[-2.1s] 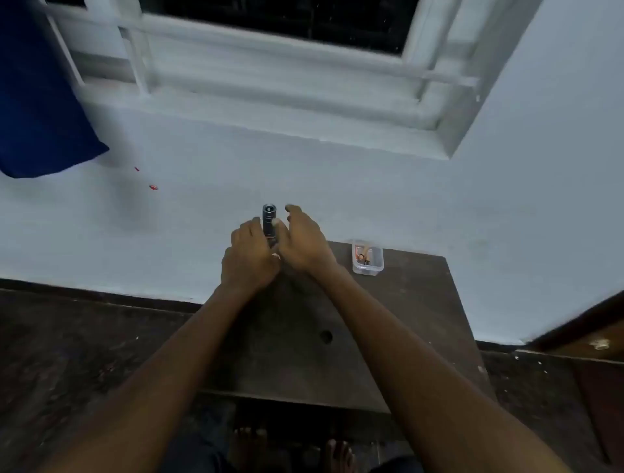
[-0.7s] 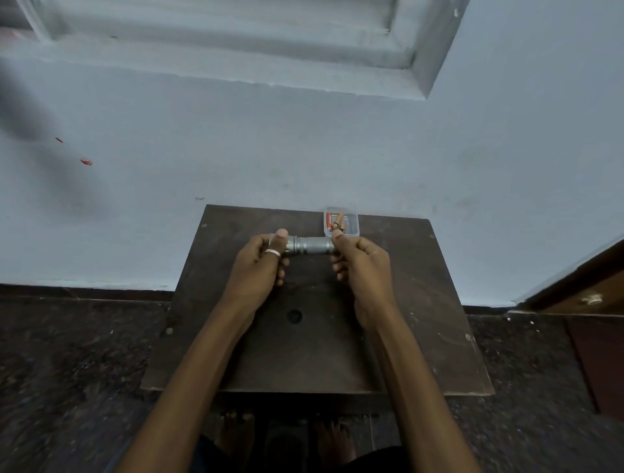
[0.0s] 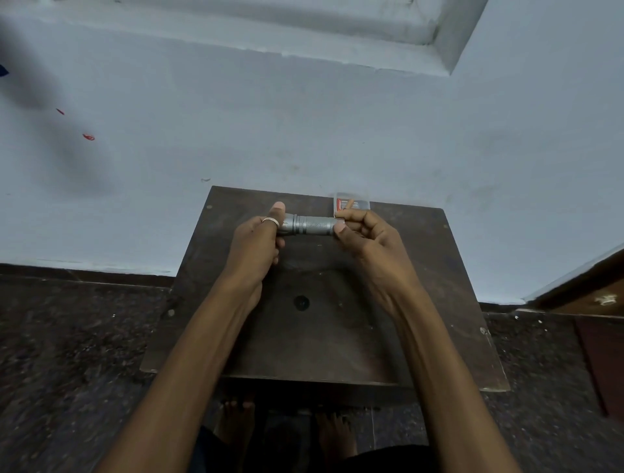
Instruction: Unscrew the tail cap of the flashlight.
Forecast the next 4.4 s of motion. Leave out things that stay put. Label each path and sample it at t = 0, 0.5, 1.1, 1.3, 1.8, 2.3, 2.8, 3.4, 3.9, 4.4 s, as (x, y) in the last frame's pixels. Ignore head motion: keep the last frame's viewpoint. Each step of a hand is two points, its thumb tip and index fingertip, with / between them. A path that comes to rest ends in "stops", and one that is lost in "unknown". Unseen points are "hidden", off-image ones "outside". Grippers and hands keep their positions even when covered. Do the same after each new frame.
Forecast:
right hand: (336, 226)/(335, 216) (340, 220)/(332, 228) (335, 221)/(330, 222) (333, 232)/(334, 213) (332, 228)/(331, 223) (334, 222)/(329, 226) (336, 217)/(328, 231) (331, 237)/(329, 222) (331, 228)/(327, 228) (330, 231)/(328, 227)

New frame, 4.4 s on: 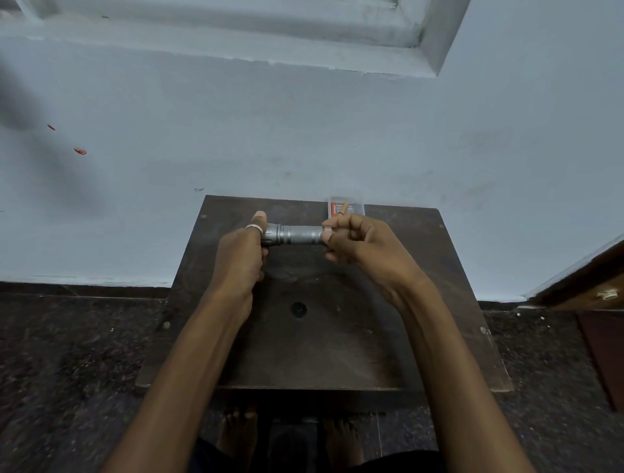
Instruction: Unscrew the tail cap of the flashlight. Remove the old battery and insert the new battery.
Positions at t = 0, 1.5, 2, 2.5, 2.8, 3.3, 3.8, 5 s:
silver flashlight body: (289, 234) (281, 228) (291, 222) (298, 209) (299, 214) (268, 225) (249, 232) (248, 226)
flashlight tail cap: (328, 235) (329, 263) stops
black battery holder: hidden hidden hidden hidden (344, 207) (336, 203) (335, 208) (315, 226)
orange and silver battery: hidden hidden hidden hidden (345, 205) (343, 197) hidden (319, 223)
left hand: (260, 209)/(269, 230) (252, 209)/(260, 230) (263, 191)/(275, 216) (273, 190)/(277, 193) (301, 228)/(290, 195) (274, 238)/(264, 228) (267, 252)/(242, 244) (312, 222)/(322, 228)
right hand: (324, 236)/(322, 232) (322, 273)/(323, 254) (326, 221)/(313, 225) (337, 216)/(328, 211) (339, 209)/(336, 204) (344, 202)/(344, 197) (343, 204)/(341, 203) (316, 231)/(332, 211)

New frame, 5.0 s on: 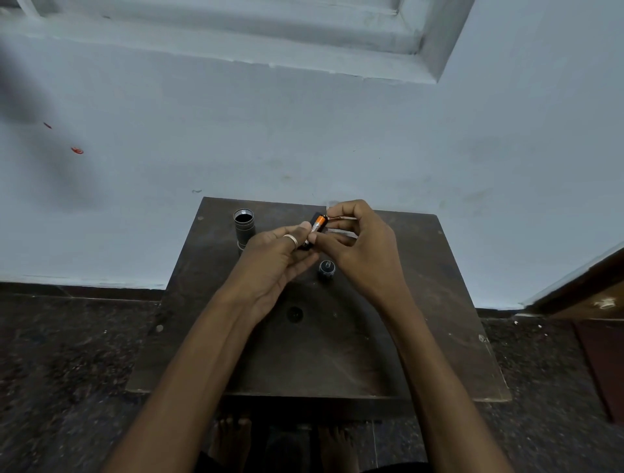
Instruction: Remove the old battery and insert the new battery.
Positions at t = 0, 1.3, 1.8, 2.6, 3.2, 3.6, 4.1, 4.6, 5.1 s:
black battery holder: (313, 230) (308, 232) (304, 232) (307, 234) (306, 235) (307, 236) (304, 242) (306, 235) (306, 235)
orange and silver battery: (317, 227) (336, 217) (349, 266) (337, 272) stops
yellow battery: hidden (307, 233) (309, 233) (313, 234) (309, 235) (309, 236) (308, 239) (326, 216) (359, 245)
left hand: (309, 226)/(320, 232) (302, 224)/(314, 231) (295, 223)/(310, 231) (298, 227)/(321, 232) (305, 228)/(323, 231) (304, 231)/(320, 235) (304, 229)/(322, 239) (302, 223)/(319, 233) (300, 224)/(314, 229)
right hand: (313, 235)/(330, 215) (337, 218)/(353, 204) (347, 266)/(350, 259) (308, 252)/(321, 214) (310, 245)/(313, 210) (306, 249)/(313, 210) (308, 245)/(307, 227) (339, 209)/(327, 214) (356, 245)/(358, 248)

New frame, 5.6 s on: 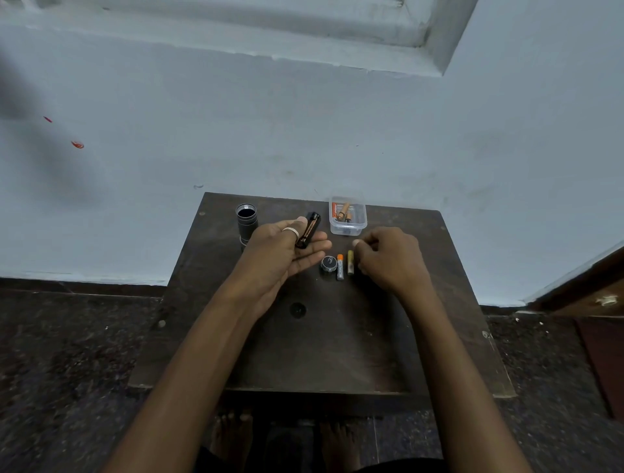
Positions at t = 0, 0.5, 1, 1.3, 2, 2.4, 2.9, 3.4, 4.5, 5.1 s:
copper and black battery: (308, 228) (310, 228) (311, 227) (312, 227) (315, 231) (316, 233) (311, 235) (329, 212) (355, 263) (355, 263)
left hand: (301, 220)/(315, 224) (299, 222)/(327, 228) (306, 215)/(330, 227) (305, 215)/(329, 227) (308, 222)/(328, 237) (310, 224)/(332, 237) (305, 222)/(328, 234) (307, 221)/(327, 230) (302, 221)/(310, 224) (301, 223)/(308, 222)
right hand: (358, 240)/(359, 255) (305, 249)/(316, 211) (306, 245)/(319, 213) (309, 239)/(318, 213) (308, 241)/(317, 218) (312, 242)/(318, 223) (308, 245)/(309, 231) (343, 205)/(330, 215) (361, 242)/(365, 254) (357, 201)/(351, 200)

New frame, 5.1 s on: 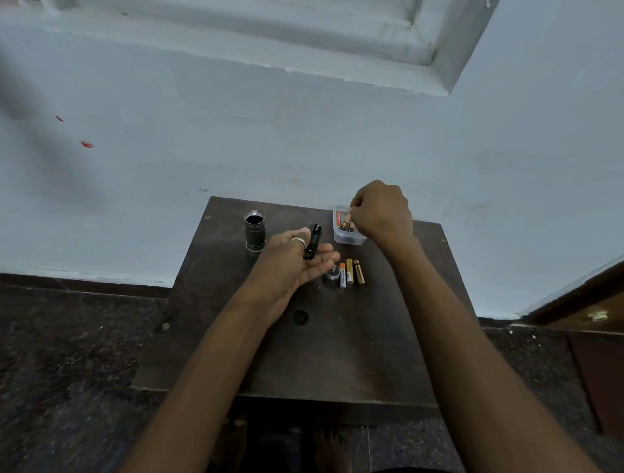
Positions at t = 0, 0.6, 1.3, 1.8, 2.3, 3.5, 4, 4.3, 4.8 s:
black battery holder: (312, 242) (314, 242) (317, 240) (312, 236) (325, 238) (327, 233) (319, 234) stops
copper and black battery: hidden hidden (334, 231) (325, 244) (327, 234) (324, 226) hidden hidden hidden
left hand: (307, 231)/(313, 230) (308, 233)/(315, 231) (311, 231)/(329, 233) (306, 229)/(324, 233) (322, 226)/(341, 233) (328, 231)/(343, 229) (314, 232)/(325, 232) stops
right hand: (361, 211)/(355, 209) (358, 209)/(360, 203) (339, 235)/(340, 226) (321, 253)/(312, 233) (322, 251)/(341, 202) (324, 252)/(341, 198) (365, 223)/(365, 210) (362, 212)/(352, 208) (348, 215)/(344, 216)

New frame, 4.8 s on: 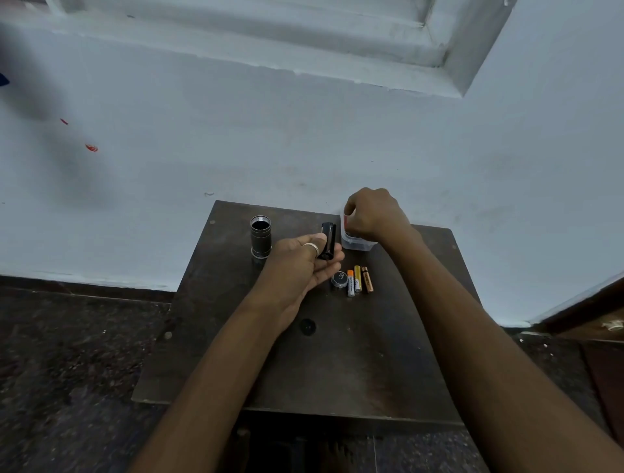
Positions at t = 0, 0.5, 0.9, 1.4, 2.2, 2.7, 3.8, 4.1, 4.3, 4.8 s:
red battery: (350, 220) (352, 216) (354, 212) (355, 216) (348, 239) (340, 236) (331, 231) (334, 226) (332, 231) (329, 226)
left hand: (321, 239)/(329, 236) (321, 240)/(331, 236) (320, 239)/(329, 235) (322, 238)/(337, 234) (326, 239)/(339, 235) (328, 237)/(345, 233) stops
right hand: (356, 221)/(352, 222) (352, 221)/(350, 223) (359, 220)/(361, 212) (354, 234)/(351, 211) (356, 239)/(342, 227) (340, 234)/(343, 219) (332, 249)/(329, 225) (328, 252)/(340, 205) (325, 254)/(344, 201) (329, 253)/(345, 198)

